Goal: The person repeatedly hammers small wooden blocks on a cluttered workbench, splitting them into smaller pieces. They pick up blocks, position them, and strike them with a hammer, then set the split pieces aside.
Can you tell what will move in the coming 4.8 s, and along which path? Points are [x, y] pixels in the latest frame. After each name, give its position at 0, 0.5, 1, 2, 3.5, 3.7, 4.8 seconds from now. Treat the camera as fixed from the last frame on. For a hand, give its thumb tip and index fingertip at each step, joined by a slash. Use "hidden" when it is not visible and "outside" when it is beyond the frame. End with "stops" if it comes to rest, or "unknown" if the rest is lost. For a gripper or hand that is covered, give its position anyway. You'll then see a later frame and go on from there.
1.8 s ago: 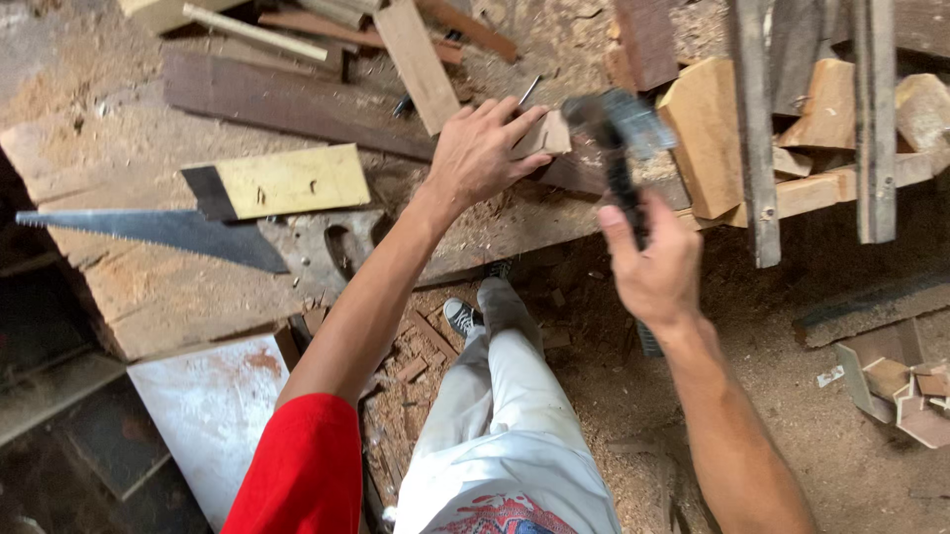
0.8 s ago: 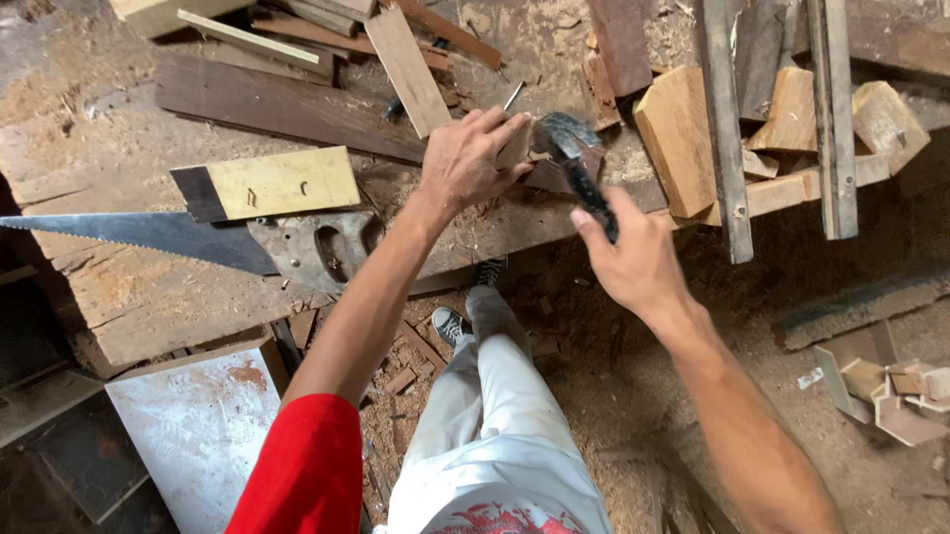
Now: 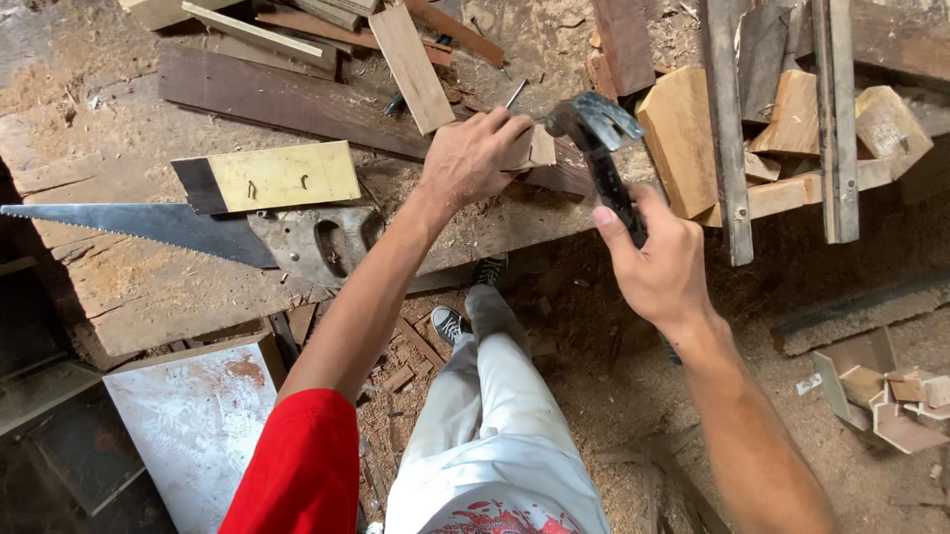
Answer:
claw hammer with black grip: [620, 200] [624, 228] [602, 239] [627, 177] [614, 91] [626, 97] [627, 156]
small pale wood block with nails: [527, 148] [501, 112] [520, 114] [539, 52] [522, 64] [538, 58] [537, 72]
small thin tan wood slat: hidden [514, 151] [520, 192] stops
left hand: [519, 170]/[529, 118] [504, 131]/[510, 109] [527, 149]/[506, 87] [535, 84]/[521, 26] [535, 82]/[515, 30] [536, 88]/[516, 38] [526, 114]/[507, 59]
right hand: [600, 210]/[614, 197] [607, 227]/[614, 231] [584, 241]/[591, 232] [612, 186]/[616, 180] [596, 92]/[613, 106] [600, 107]/[609, 124] [617, 157]/[625, 172]

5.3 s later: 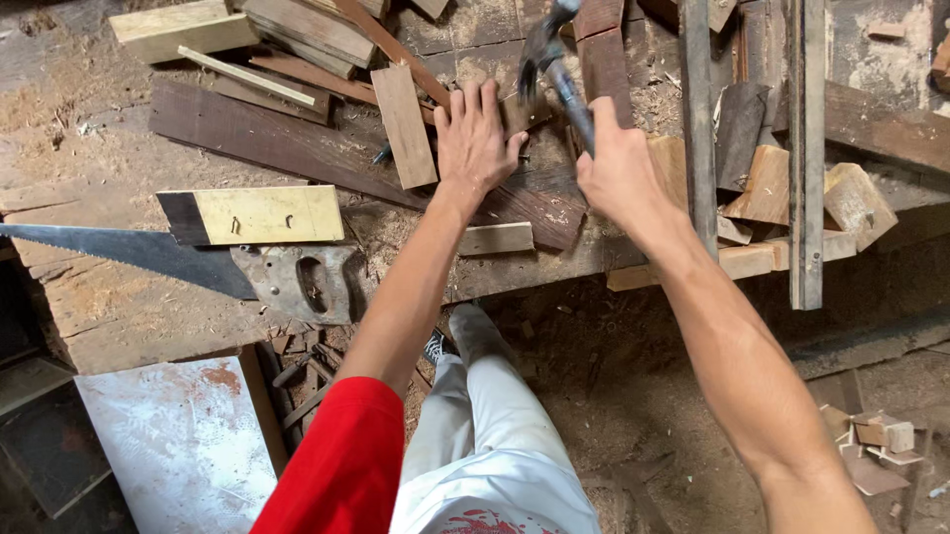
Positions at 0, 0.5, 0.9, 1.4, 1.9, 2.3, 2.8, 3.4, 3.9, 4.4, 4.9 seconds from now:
claw hammer with black grip: [582, 119] [571, 155] [567, 171] [570, 174] [584, 156] [596, 132] [601, 147] [612, 142] [612, 162] [609, 154] [603, 132]
small pale wood block with nails: [517, 114] [511, 115] [515, 112] [524, 106] [523, 104] [518, 120] [528, 124] [526, 129] [526, 137] [530, 124] [519, 122]
left hand: [519, 135]/[487, 86] [549, 151]/[496, 76] [551, 172]/[501, 86] [552, 176]/[505, 84] [518, 120]/[508, 91] [506, 97]/[491, 105] [504, 106]/[493, 86] [506, 120]/[497, 95] [508, 116]/[501, 95] [517, 97]/[505, 96] [505, 151]/[505, 103]
right hand: [597, 154]/[592, 119] [578, 184]/[591, 167] [562, 203]/[578, 187] [563, 200]/[577, 185] [572, 178]/[586, 163] [589, 150]/[606, 146] [591, 171]/[596, 162] [603, 169]/[604, 160] [615, 184]/[621, 180] [602, 179]/[607, 173] [599, 158]/[605, 156]

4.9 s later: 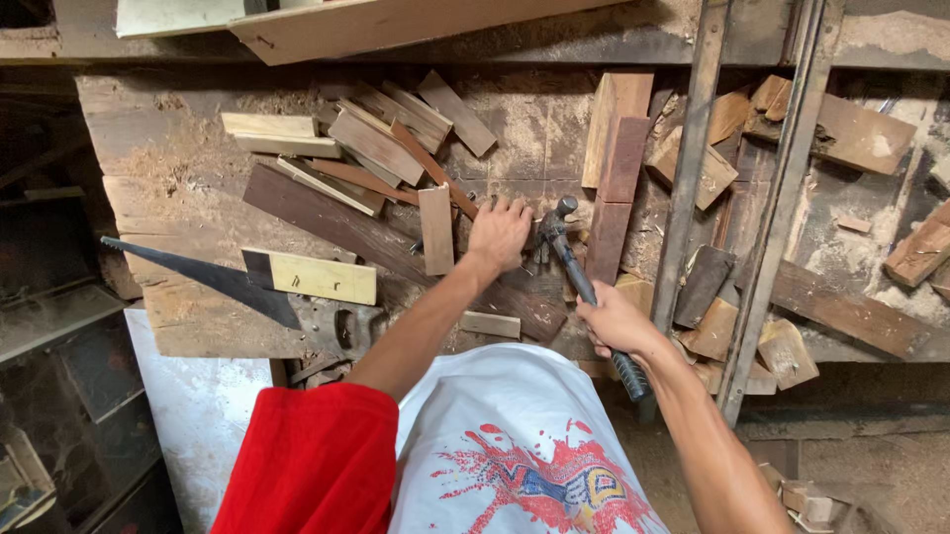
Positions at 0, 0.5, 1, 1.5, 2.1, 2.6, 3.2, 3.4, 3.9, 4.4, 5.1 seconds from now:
claw hammer with black grip: [586, 289] [581, 291] [629, 321] [592, 396] [569, 416] [549, 437] [554, 443] [560, 434] [628, 394] [554, 370] [544, 367]
small pale wood block with nails: [530, 234] [529, 235] [558, 232] [525, 294] [499, 349] [444, 433] [444, 434] [491, 390] [466, 342] [470, 306] [484, 317]
left hand: [512, 256]/[523, 215] [509, 256]/[529, 218] [550, 283]/[558, 240] [537, 306]/[544, 289] [505, 369]/[504, 365] [423, 423]/[477, 419] [417, 438]/[489, 416] [492, 425]/[507, 372] [484, 384]/[466, 308] [471, 323]/[464, 320] [473, 317]/[472, 326]
right hand: [577, 310]/[583, 309] [578, 313]/[586, 310] [625, 357]/[629, 334] [582, 418]/[589, 411] [556, 441]/[563, 433] [537, 452]/[542, 439] [567, 453]/[566, 447] [565, 446]/[569, 444] [593, 416]/[604, 405] [549, 394]/[564, 382] [530, 382]/[540, 371]

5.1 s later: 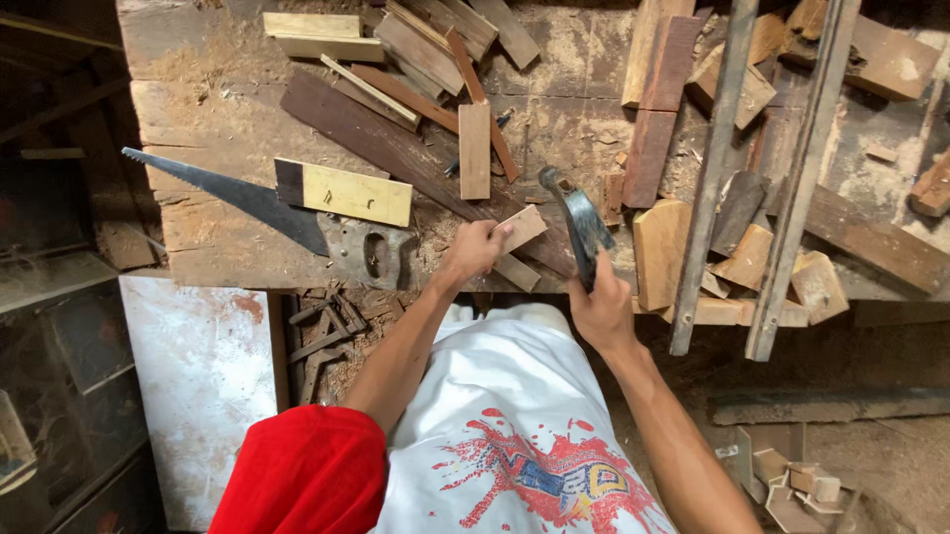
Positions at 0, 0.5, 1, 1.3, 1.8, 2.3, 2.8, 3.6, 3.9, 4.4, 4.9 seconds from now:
claw hammer with black grip: [586, 260] [580, 266] [594, 262] [584, 277] [564, 264] [564, 258] [564, 256] [604, 263] [594, 281] [598, 278] [608, 275]
small pale wood block with nails: [517, 230] [510, 234] [505, 227] [502, 223] [509, 228] [508, 236] [511, 225] [500, 240] [506, 255] [500, 282] [482, 211]
left hand: [506, 227]/[503, 244] [503, 224]/[496, 249] [495, 220]/[496, 243] [493, 215]/[496, 240] [500, 227]/[490, 248] [502, 229]/[493, 244] [498, 229]/[489, 242] [497, 223]/[484, 262] [503, 286]/[492, 266] [478, 291]/[484, 264] [492, 240]/[477, 219]
right hand: [573, 276]/[582, 266] [568, 278]/[579, 258] [586, 281]/[591, 274] [579, 296]/[583, 290] [560, 269]/[568, 268] [556, 259]/[569, 262] [561, 262]/[574, 259] [597, 262]/[594, 278] [585, 276]/[588, 292] [587, 271]/[589, 291] [596, 267]/[597, 286]

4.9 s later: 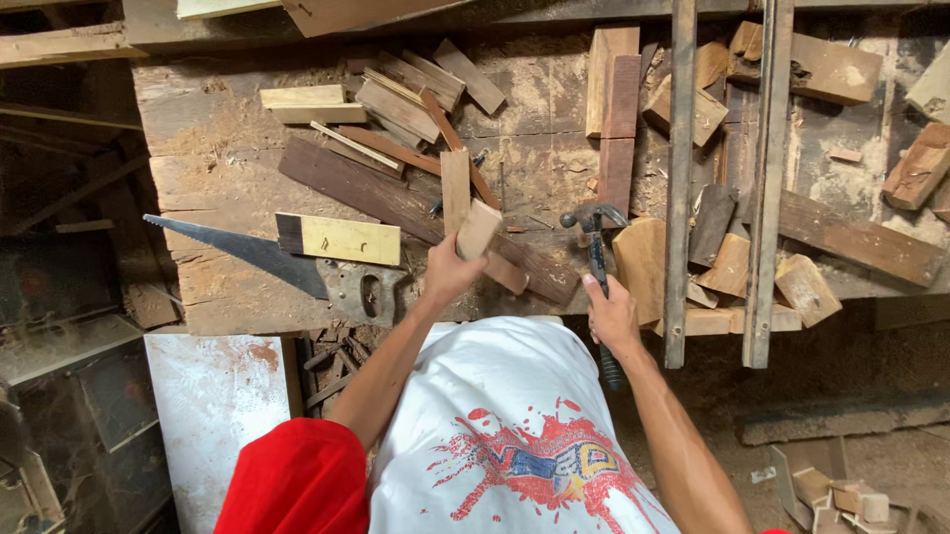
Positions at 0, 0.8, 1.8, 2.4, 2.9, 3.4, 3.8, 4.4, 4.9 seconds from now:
claw hammer with black grip: [600, 285] [584, 296] [544, 288] [559, 290] [552, 302] [550, 294] [566, 290] [605, 255] [579, 256]
small pale wood block with nails: [477, 231] [486, 268] [490, 254] [493, 251] [491, 252] [490, 252] [486, 247] [519, 262] [509, 278]
small thin tan wood slat: [505, 273] [505, 273] [505, 273] [505, 273] [505, 273] [505, 273] [505, 273] [558, 276] [545, 266]
left hand: [486, 258]/[473, 240] [482, 266]/[491, 268] [490, 255]/[487, 269] [490, 258]/[486, 269] [488, 257]/[481, 266] [489, 254]/[488, 262] [481, 240]/[486, 250] [524, 266]/[521, 265] [519, 267]/[524, 265]
right hand: [587, 278]/[590, 296] [573, 295]/[579, 314] [541, 304]/[558, 300] [550, 302]/[565, 300] [550, 310]/[565, 301] [543, 302]/[560, 300] [549, 298]/[565, 302] [570, 272]/[592, 266] [556, 274]/[573, 265]

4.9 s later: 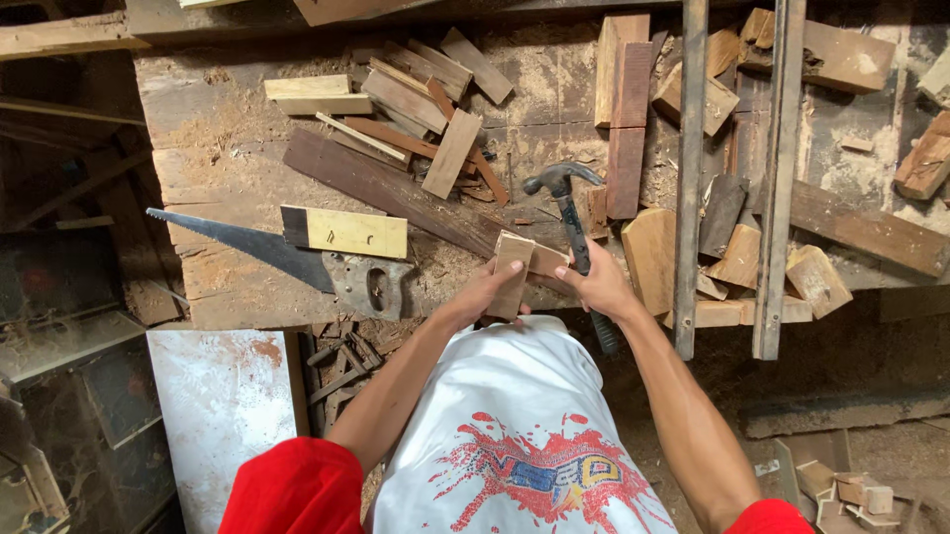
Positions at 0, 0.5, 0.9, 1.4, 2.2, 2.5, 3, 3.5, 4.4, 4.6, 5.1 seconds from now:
claw hammer with black grip: [580, 252] [566, 252] [556, 276] [541, 288] [538, 274] [553, 266] [564, 280] [547, 285] [557, 288] [588, 283] [596, 274]
small pale wood block with nails: [509, 274] [493, 265] [492, 263] [488, 249] [487, 253] [487, 246] [488, 258] [488, 252] [493, 253] [487, 252] [507, 248]
small thin tan wood slat: [546, 263] [522, 245] stops
left hand: [520, 263]/[524, 261] [494, 248]/[481, 251] [499, 265]/[489, 258] [492, 264]/[494, 259] [493, 265]/[490, 261] [492, 268]/[487, 262] [491, 267]/[487, 265] [495, 270]/[487, 263] [497, 271]/[484, 260] [487, 260]/[488, 253] [507, 241]/[509, 256]
right hand: [557, 270]/[574, 262] [552, 260]/[567, 258] [545, 285]/[559, 278] [544, 299]/[558, 295] [538, 289]/[558, 287] [553, 286]/[571, 284] [557, 289]/[573, 293] [542, 304]/[556, 300] [556, 297]/[575, 300] [578, 289]/[588, 295] [571, 283]/[580, 292]

